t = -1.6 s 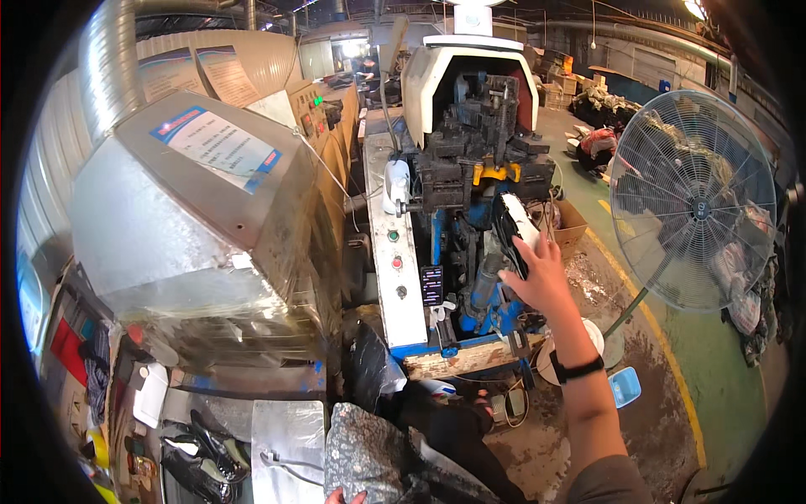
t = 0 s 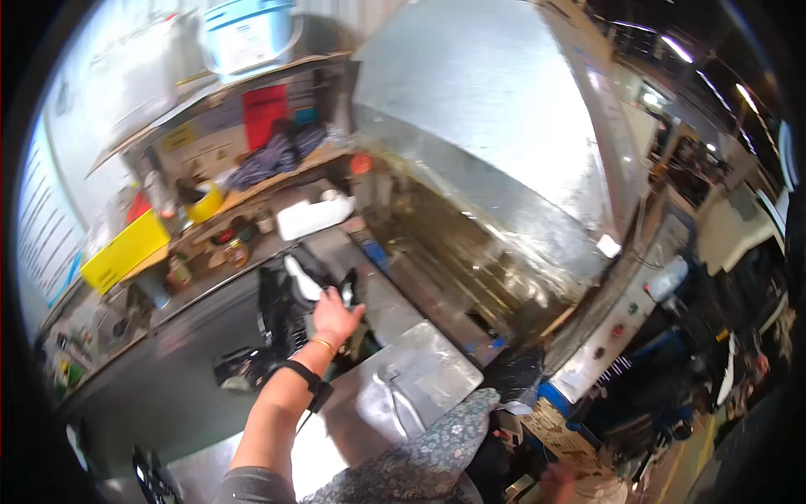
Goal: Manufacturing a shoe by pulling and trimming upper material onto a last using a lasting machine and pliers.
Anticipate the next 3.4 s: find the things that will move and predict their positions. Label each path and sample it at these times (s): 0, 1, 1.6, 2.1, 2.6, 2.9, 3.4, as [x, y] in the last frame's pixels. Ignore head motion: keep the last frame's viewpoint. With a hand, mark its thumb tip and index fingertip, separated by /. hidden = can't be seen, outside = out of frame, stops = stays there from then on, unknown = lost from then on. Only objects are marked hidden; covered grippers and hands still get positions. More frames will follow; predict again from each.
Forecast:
black shoe upper on a last with white insole: [349, 325] [379, 386] [432, 497] outside [448, 492] [432, 496] [438, 493]
left hand: [358, 309]/[332, 293] [376, 411]/[362, 381] [436, 433]/[451, 438] [462, 454]/[475, 453] [458, 453]/[465, 432] [440, 464]/[441, 441] [442, 461]/[449, 437]
right hand: [546, 472]/[550, 464] [396, 404]/[419, 377] [435, 490]/[460, 459] [445, 494]/[465, 466] [459, 479]/[460, 470] [462, 467]/[437, 470] [447, 482]/[450, 466]

